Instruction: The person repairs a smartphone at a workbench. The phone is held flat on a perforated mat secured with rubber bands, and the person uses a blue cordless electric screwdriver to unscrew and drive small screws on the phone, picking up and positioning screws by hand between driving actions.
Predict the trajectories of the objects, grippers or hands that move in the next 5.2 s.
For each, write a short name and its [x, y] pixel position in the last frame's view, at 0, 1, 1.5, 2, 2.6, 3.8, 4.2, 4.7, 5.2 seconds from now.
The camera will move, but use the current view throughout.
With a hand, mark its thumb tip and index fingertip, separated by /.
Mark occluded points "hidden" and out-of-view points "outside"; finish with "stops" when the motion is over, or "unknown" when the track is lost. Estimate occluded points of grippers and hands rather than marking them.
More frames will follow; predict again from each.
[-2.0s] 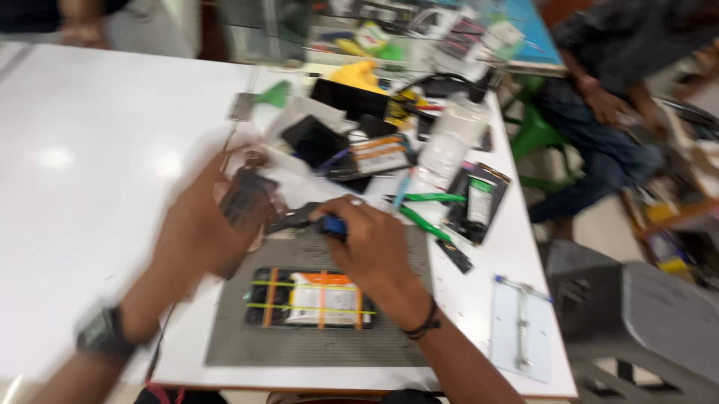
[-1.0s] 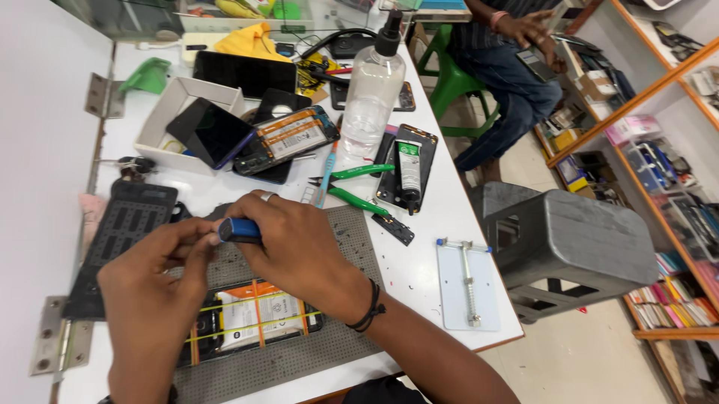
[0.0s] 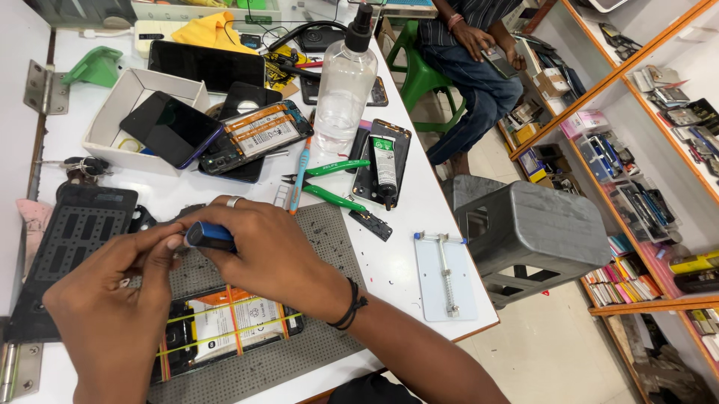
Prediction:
blue electric screwdriver: [209, 237] [236, 221] [240, 205] [237, 207] [294, 180] [283, 161] [275, 165] [271, 155] [268, 173]
left hand: [170, 242]/[169, 225] [175, 232]/[178, 226] [176, 232]/[179, 228] [164, 228]/[168, 227] [197, 251]/[194, 247] [268, 244]/[264, 243] [264, 237]/[252, 237] [184, 256]/[163, 269] [175, 264]/[174, 254]
right hand: [203, 250]/[187, 224] [218, 244]/[234, 232] [211, 212]/[212, 202] [212, 215]/[216, 207] [258, 150]/[257, 168] [248, 151]/[249, 169] [237, 157]/[247, 174] [261, 157]/[256, 150] [258, 171]/[269, 111]

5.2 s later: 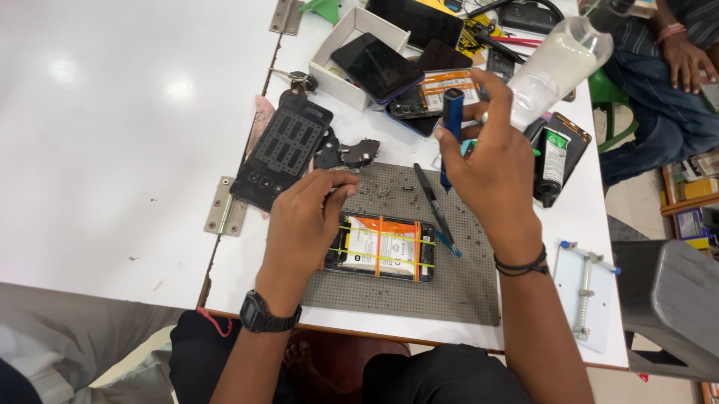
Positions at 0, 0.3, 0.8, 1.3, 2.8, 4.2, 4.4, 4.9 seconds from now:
blue electric screwdriver: [451, 135] [455, 121] [449, 139] [429, 154] [342, 235] [332, 242] [327, 248] [334, 249]
left hand: [351, 187]/[352, 179] [345, 187]/[355, 173] [349, 189]/[358, 173] [351, 197]/[360, 188] [324, 269]/[332, 259] [331, 282]/[331, 262] [337, 279]/[332, 238] [334, 283]/[332, 240]
right hand: [441, 131]/[480, 76] [451, 119]/[497, 82] [462, 145]/[521, 104] [429, 165]/[481, 119] [346, 250]/[351, 215] [334, 268]/[334, 222] [329, 275]/[322, 225] [333, 277]/[337, 234]

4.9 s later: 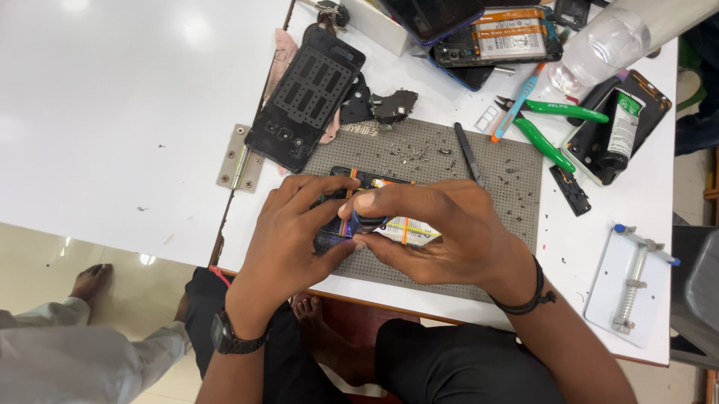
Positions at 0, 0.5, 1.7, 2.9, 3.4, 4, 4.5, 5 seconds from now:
blue electric screwdriver: [363, 215] [362, 217] [419, 165] [470, 81] [476, 82] [477, 82] [484, 91] [474, 91]
left hand: [356, 248]/[356, 203] [359, 247]/[353, 204] [360, 249]/[357, 207] [414, 144]/[408, 140] [417, 140]/[413, 134] [405, 153]/[410, 146] [400, 150]/[416, 157] [391, 149]/[400, 151]
right hand: [358, 246]/[370, 199] [361, 246]/[371, 200] [404, 189]/[456, 114] [450, 97]/[502, 34] [454, 98]/[514, 38] [455, 95]/[515, 37] [458, 104]/[526, 51] [452, 110]/[508, 59]

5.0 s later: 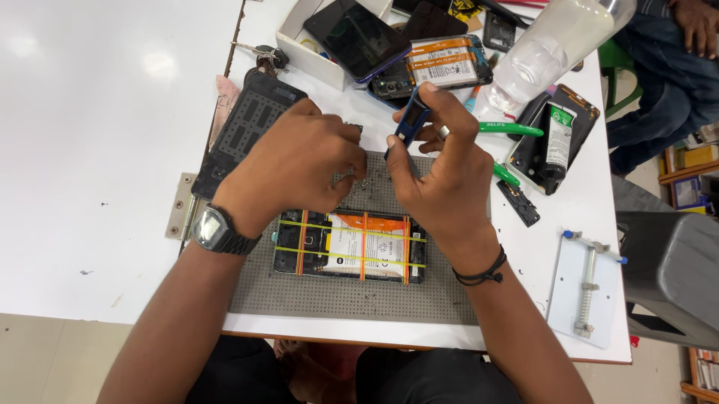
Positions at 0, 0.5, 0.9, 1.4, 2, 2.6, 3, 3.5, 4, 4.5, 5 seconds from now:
left hand: [343, 179]/[352, 181] [364, 183]/[367, 184] [367, 159]/[363, 151] [346, 160]/[354, 167] [338, 152]/[363, 165] [331, 159]/[345, 168] [339, 175]/[342, 169] [341, 167]/[342, 159] [338, 170]/[341, 165] [337, 175]/[340, 167] [346, 173]/[342, 156]
right hand: [394, 139]/[432, 91] [393, 136]/[436, 89] [394, 137]/[435, 90] [392, 137]/[430, 84] [389, 137]/[427, 83] [388, 138]/[422, 86] stops

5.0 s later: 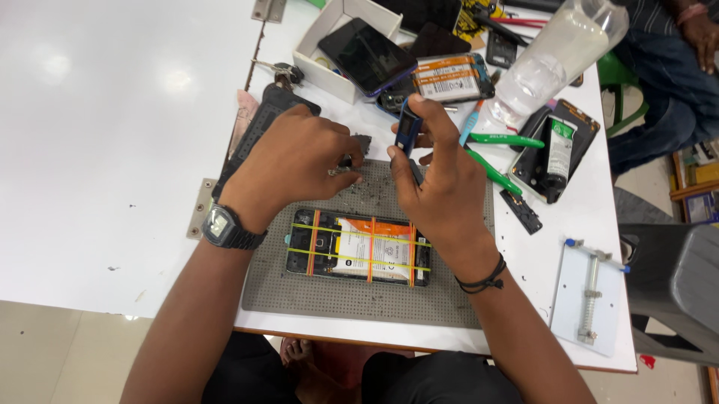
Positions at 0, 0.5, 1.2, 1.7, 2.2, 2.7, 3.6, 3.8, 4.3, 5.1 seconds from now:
blue electric screwdriver: [407, 129] [411, 126] [406, 128] [403, 131] [403, 131] [401, 131] [399, 132] [399, 132] [406, 124] [443, 126]
left hand: [355, 182]/[352, 166] [320, 180]/[323, 171] [325, 184]/[334, 182] [330, 193]/[332, 187] [343, 195]/[349, 192] [353, 194]/[361, 196] [349, 193]/[362, 197] [350, 191]/[361, 195] [355, 190]/[354, 184] [331, 149]/[330, 151]
right hand: [394, 149]/[422, 100] [397, 145]/[427, 95] [390, 146]/[420, 96] [389, 149]/[418, 99] [387, 149]/[418, 97] [387, 151]/[414, 99] [383, 152]/[411, 102] [383, 152]/[411, 101] [388, 151]/[420, 88] [427, 142]/[530, 86]

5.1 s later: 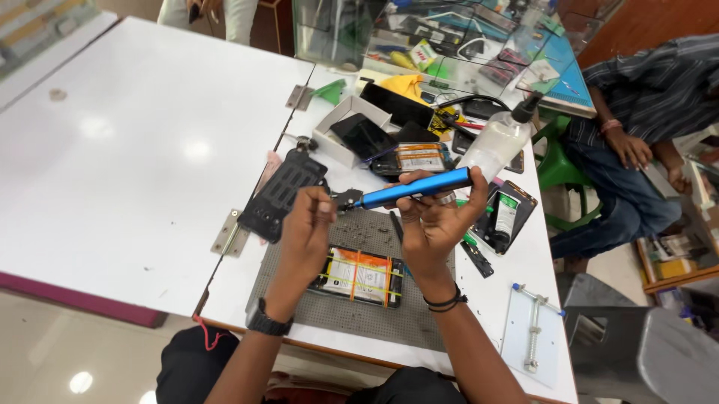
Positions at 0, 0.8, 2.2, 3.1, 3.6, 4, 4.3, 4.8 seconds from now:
blue electric screwdriver: [413, 189] [409, 210] [398, 211] [355, 225] [332, 229] [336, 233] stops
left hand: [332, 200]/[331, 202] [336, 220]/[336, 219] [338, 227]/[338, 226] [307, 252]/[312, 249] [309, 266]/[312, 263] stops
right hand: [402, 199]/[469, 167] [394, 217]/[467, 202] [382, 224]/[443, 194] [350, 236]/[389, 200] [331, 247]/[346, 198] [333, 252]/[349, 206] stops

